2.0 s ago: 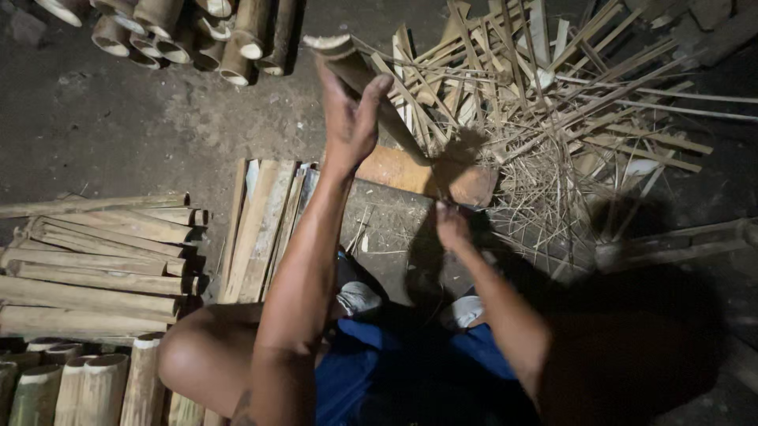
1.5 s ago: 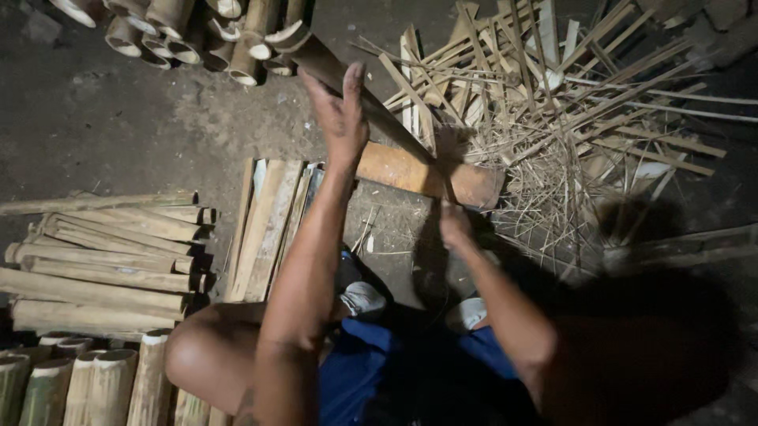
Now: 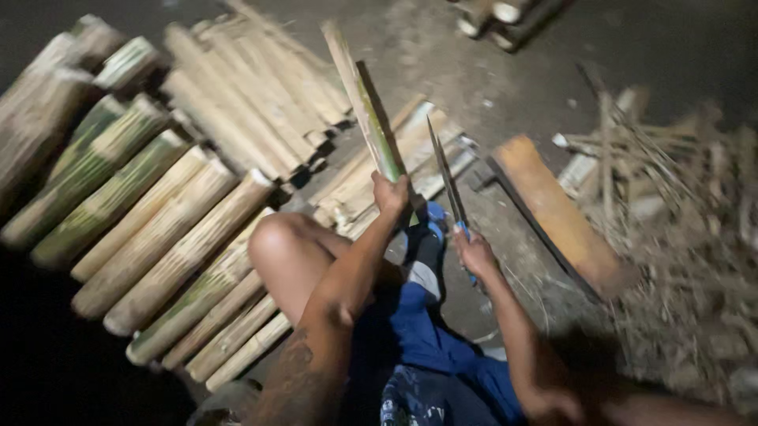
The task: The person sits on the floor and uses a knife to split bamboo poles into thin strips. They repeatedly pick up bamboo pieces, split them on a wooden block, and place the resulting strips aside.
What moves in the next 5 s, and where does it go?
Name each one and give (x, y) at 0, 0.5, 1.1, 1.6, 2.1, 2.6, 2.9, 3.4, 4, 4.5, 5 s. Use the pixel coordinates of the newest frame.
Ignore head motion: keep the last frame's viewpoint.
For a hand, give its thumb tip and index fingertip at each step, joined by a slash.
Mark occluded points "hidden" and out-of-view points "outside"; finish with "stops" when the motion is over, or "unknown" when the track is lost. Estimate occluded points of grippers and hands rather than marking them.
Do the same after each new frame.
long knife with blue handle: (449, 187) (418, 186) (439, 182) (565, 184) outside outside outside outside outside outside outside
green-skinned bamboo slat: (372, 124) (324, 97) stops
pale bamboo slat: (407, 177) (407, 177) (383, 184) (471, 109) (675, 242) (699, 286) (705, 287) (729, 296) (716, 286) (739, 287) outside
left hand: (403, 180)/(382, 177) (353, 159)/(332, 155) (390, 199)/(383, 191) (493, 146)/(474, 111) (673, 266)/(720, 213) (682, 310)/(745, 263) (683, 313)/(747, 266) (710, 322)/(757, 261) (687, 308)/(731, 257) (691, 299)/(743, 245) unknown
right hand: (457, 229)/(457, 247) (430, 227)/(436, 241) (443, 235)/(448, 244) (531, 252)/(526, 257) (685, 355)/(727, 331) (688, 355)/(734, 336) (691, 361)/(730, 335) (711, 358)/(742, 362) (713, 350)/(736, 353) (738, 371)/outside outside

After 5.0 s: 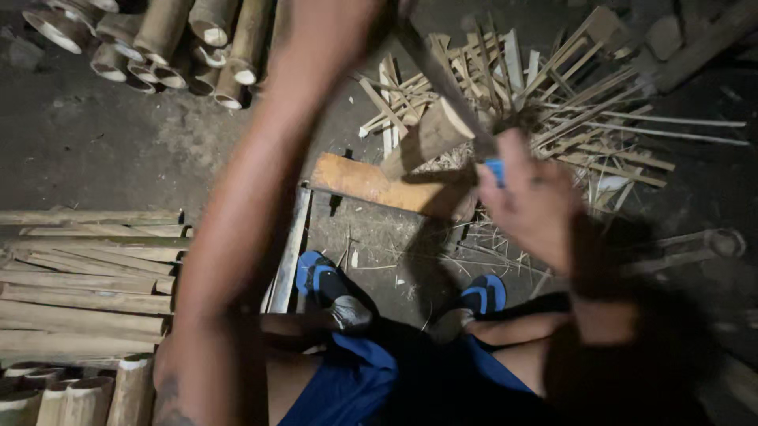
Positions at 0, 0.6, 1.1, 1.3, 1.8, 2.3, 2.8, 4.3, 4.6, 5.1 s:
long knife with blue handle: (450, 95) (410, 114) (398, 147) (403, 123) (415, 180) (408, 185) (406, 187) (407, 195) (415, 182) (401, 156)
pale bamboo slat: (426, 140) (420, 143) (445, 140) (451, 126) (412, 105) (389, 101) (380, 90) (357, 126) (371, 152) (384, 154)
right hand: (486, 172)/(493, 152) (460, 176)/(467, 158) (439, 182)/(444, 159) (456, 173)/(459, 159) (419, 203)/(426, 194) (409, 208)/(420, 200) (408, 216)/(414, 211) (424, 247)/(432, 238) (429, 224)/(432, 223) (423, 211)/(425, 215)

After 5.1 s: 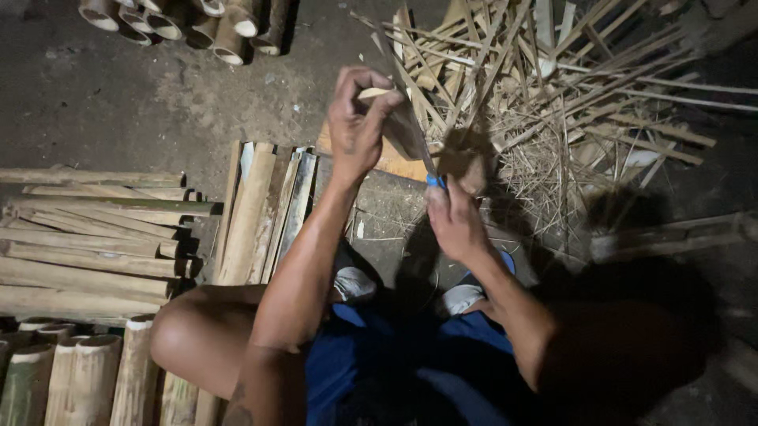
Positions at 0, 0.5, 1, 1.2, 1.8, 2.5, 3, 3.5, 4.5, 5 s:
long knife with blue handle: (415, 124) (435, 177) (398, 132) (417, 165) (415, 159) (419, 174) (387, 134) (411, 158) (477, 151) (410, 164)
pale bamboo slat: (397, 122) (386, 124) (380, 115) (387, 121) (393, 106) (375, 118) (370, 122) (367, 121) (330, 102) (357, 134)
left hand: (394, 94)/(385, 87) (376, 91)/(370, 85) (365, 76)/(357, 69) (364, 79)/(357, 71) (391, 100)/(377, 53) (382, 102)/(364, 85) (342, 87)/(335, 88) (327, 82)/(320, 86) (344, 124)/(340, 118) (318, 105)/(322, 90)
right hand: (435, 185)/(436, 190) (438, 200)/(441, 213) (413, 181)/(415, 180) (418, 190)/(423, 193) (434, 208)/(434, 218) (425, 202)/(428, 217) (402, 177)/(401, 187) (420, 186)/(426, 185) (486, 192)/(484, 203) (428, 210)/(429, 213)

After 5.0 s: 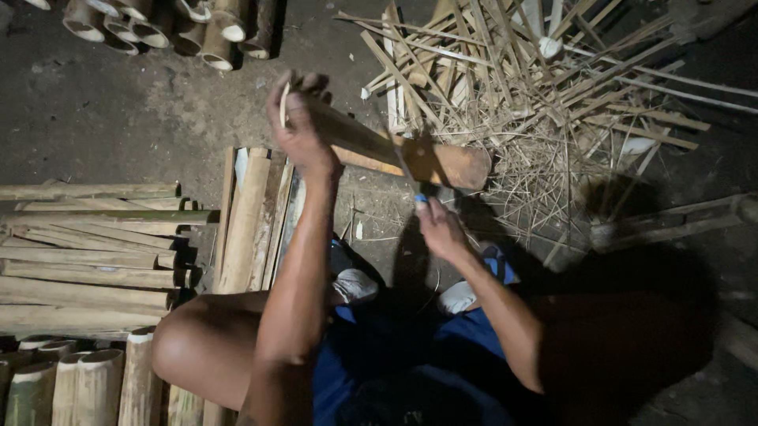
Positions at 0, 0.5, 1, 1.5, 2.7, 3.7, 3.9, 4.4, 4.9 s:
long knife with blue handle: (403, 160) (427, 165) (371, 167) (426, 167) (385, 163) (354, 153) (302, 175) (261, 220) (266, 224)
pale bamboo slat: (346, 133) (337, 143) (347, 150) (342, 142) (336, 123) (220, 116) (219, 190) (149, 249) (81, 253)
left hand: (304, 105)/(309, 90) (251, 120)/(283, 115) (274, 119)/(303, 123) (260, 108)/(290, 109) (304, 86)/(259, 89) (260, 131)/(227, 133) (258, 196)/(229, 206) (210, 241)/(192, 255) (181, 247)/(157, 267)
right hand: (422, 206)/(424, 209) (433, 206)/(437, 205) (419, 215)/(419, 206) (434, 207)/(440, 207) (401, 196)/(409, 188) (384, 193)/(389, 209) (342, 207)/(352, 221) (304, 241)/(315, 253) (311, 248)/(322, 260)

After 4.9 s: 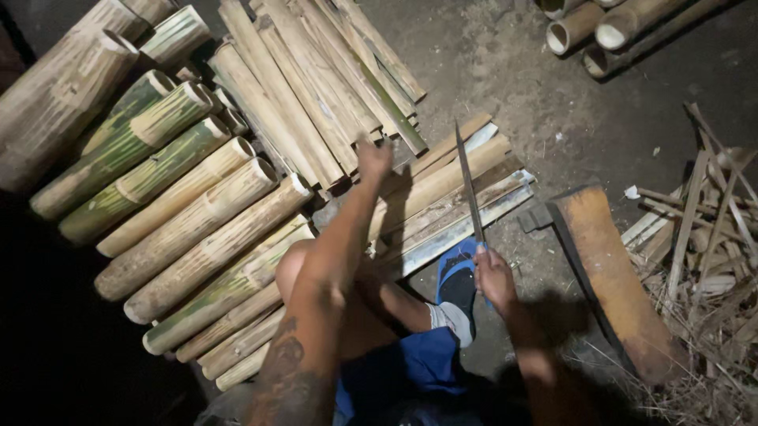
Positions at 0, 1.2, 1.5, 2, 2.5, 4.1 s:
long knife with blue handle: (469, 195) (557, 199) (727, 233) outside outside outside
wide pale bamboo slat: (438, 183) (471, 154) (654, 155) outside outside outside
left hand: (392, 140)/(361, 133) (489, 162)/(473, 134) (641, 188)/(646, 137) outside outside unknown
right hand: (481, 250)/(474, 264) (536, 270)/(533, 276) (641, 316)/(658, 306) outside outside outside

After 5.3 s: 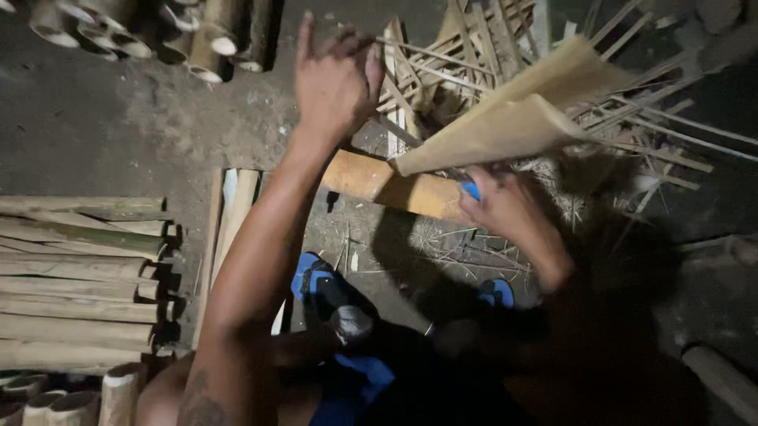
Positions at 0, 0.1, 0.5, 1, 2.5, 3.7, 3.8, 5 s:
long knife with blue handle: (403, 136) (390, 167) (412, 188) (426, 170) (468, 93) (410, 206) (401, 184) (392, 192)
wide pale bamboo slat: (486, 140) (450, 154) (386, 147) (395, 107) (379, 89) (392, 208) (389, 207) (369, 194)
left hand: (369, 81)/(358, 77) (364, 102)/(356, 89) (362, 130)/(376, 101) (398, 83)/(391, 40) (374, 73)/(348, 31) (388, 185)/(374, 179) (385, 186)/(372, 180) (323, 158)/(320, 154)
right hand: (464, 208)/(469, 188) (453, 208)/(456, 187) (423, 209)/(430, 207) (434, 205)/(443, 183) (429, 187)/(440, 169) (435, 273)/(432, 270) (435, 258)/(430, 266) (408, 234)/(417, 220)

